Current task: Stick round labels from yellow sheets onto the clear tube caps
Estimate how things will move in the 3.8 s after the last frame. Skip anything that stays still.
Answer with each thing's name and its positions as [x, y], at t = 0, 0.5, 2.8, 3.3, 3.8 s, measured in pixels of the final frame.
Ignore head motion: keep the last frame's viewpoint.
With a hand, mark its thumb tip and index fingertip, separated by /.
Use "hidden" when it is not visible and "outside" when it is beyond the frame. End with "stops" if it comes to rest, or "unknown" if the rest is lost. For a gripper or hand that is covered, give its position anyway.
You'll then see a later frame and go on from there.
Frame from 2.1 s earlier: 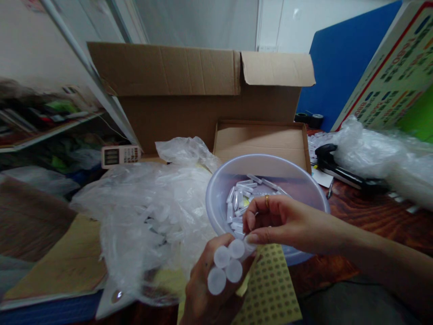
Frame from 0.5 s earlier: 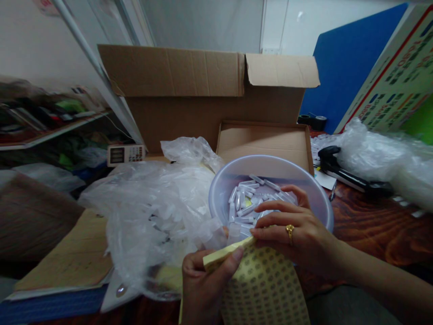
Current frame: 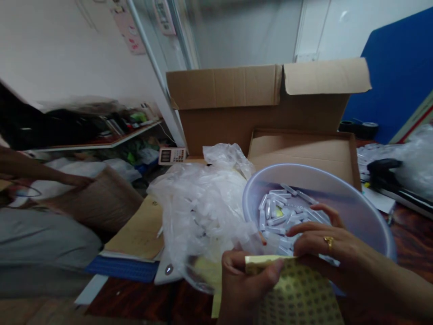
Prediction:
yellow sheet of round labels: [294, 292] [324, 271] [296, 265] [288, 265] [285, 246]
bunch of clear capped tubes: [252, 241] [249, 245] hidden hidden [280, 197]
left hand: [283, 263]/[272, 270] [264, 263]/[253, 250] unknown
right hand: [303, 256]/[299, 263] [322, 247]/[326, 247] [296, 214]/[281, 212] [297, 213]/[277, 212] [308, 217]/[287, 205]

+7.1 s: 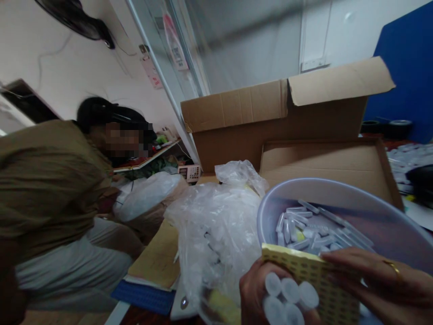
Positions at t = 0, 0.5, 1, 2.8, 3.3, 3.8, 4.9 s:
yellow sheet of round labels: [321, 282] [318, 286] [315, 291] [313, 290] [354, 287] outside outside
bunch of clear capped tubes: [289, 299] [289, 303] [288, 307] [301, 318] hidden hidden outside

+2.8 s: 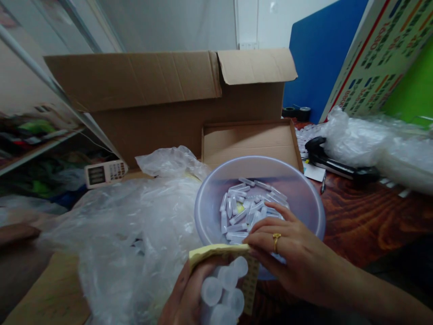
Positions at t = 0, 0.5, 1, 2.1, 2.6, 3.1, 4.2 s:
yellow sheet of round labels: [233, 262] [257, 246] [285, 259] [277, 269] [273, 271] [271, 270] [272, 278]
bunch of clear capped tubes: [225, 291] hidden hidden [276, 309] [267, 308] [260, 308] [239, 283]
right hand: [256, 251]/[246, 255] [266, 243]/[258, 229] [271, 244]/[267, 238] [273, 249]/[269, 258] [267, 254]/[261, 262] [269, 252]/[254, 254] [272, 246]/[263, 249]

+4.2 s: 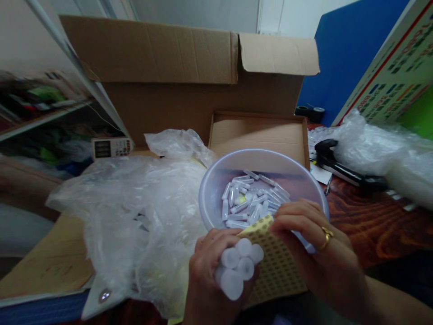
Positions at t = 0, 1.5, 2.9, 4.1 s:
yellow sheet of round labels: [274, 265] [275, 255] [274, 255] [276, 270]
bunch of clear capped tubes: [238, 265] [256, 280] [259, 277] [253, 277]
left hand: [247, 258]/[249, 255] [243, 258]/[255, 253] stops
right hand: [278, 234]/[270, 235] [278, 233]/[262, 230] [284, 239]/[266, 232] [291, 262]/[270, 255]

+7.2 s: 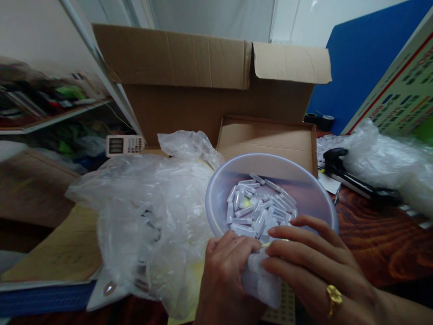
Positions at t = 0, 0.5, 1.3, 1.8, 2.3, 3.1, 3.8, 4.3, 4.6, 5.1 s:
yellow sheet of round labels: [284, 302] [274, 281] [276, 249] [275, 246] [273, 247] [274, 249] [277, 248] [278, 250] [281, 254] [279, 290]
bunch of clear capped tubes: [261, 278] [248, 264] [268, 287] [267, 286] [266, 286] [270, 289] [270, 288] [273, 292] [266, 286] [258, 258]
left hand: [258, 264]/[266, 263] [251, 258]/[256, 257] [253, 266]/[260, 255] [252, 268]/[259, 254] [250, 266]/[258, 253] [250, 269]/[261, 256] [264, 266]/[264, 250] [259, 271]/[263, 257] [254, 269]/[261, 263] [254, 261]/[261, 256]
right hand: [287, 278]/[263, 271] [296, 234]/[286, 229] [295, 228]/[284, 237] [295, 236]/[281, 237] [294, 235]/[280, 235] [288, 232]/[277, 239] [295, 234]/[278, 240] [298, 233]/[282, 244] [295, 230]/[285, 235] unknown

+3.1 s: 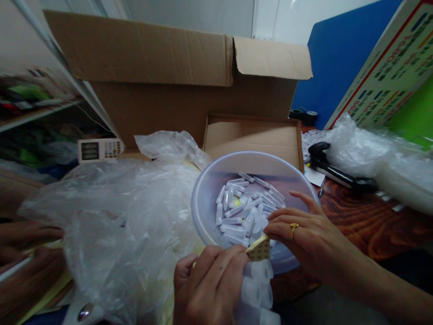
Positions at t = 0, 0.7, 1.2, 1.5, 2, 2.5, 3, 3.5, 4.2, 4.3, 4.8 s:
yellow sheet of round labels: [260, 250] [262, 250] [263, 252] [266, 255] [266, 292] [264, 295] [271, 291] [266, 270] [258, 230] stops
bunch of clear capped tubes: [256, 292] [257, 291] [260, 294] [254, 289] [245, 260] [246, 261] [230, 266] [228, 219] [212, 277] outside hidden
left hand: [237, 273]/[247, 258] [250, 269]/[251, 252] [246, 274]/[250, 260] [241, 273]/[248, 265] [242, 264]/[249, 258] [243, 265]/[248, 257] [248, 257]/[246, 257] [252, 222]/[243, 227] [233, 251]/[228, 254] [66, 305]/outside [179, 213]/[166, 198]
right hand: [274, 231]/[264, 238] [281, 232]/[265, 240] [284, 231]/[269, 243] [281, 228]/[271, 234] unknown

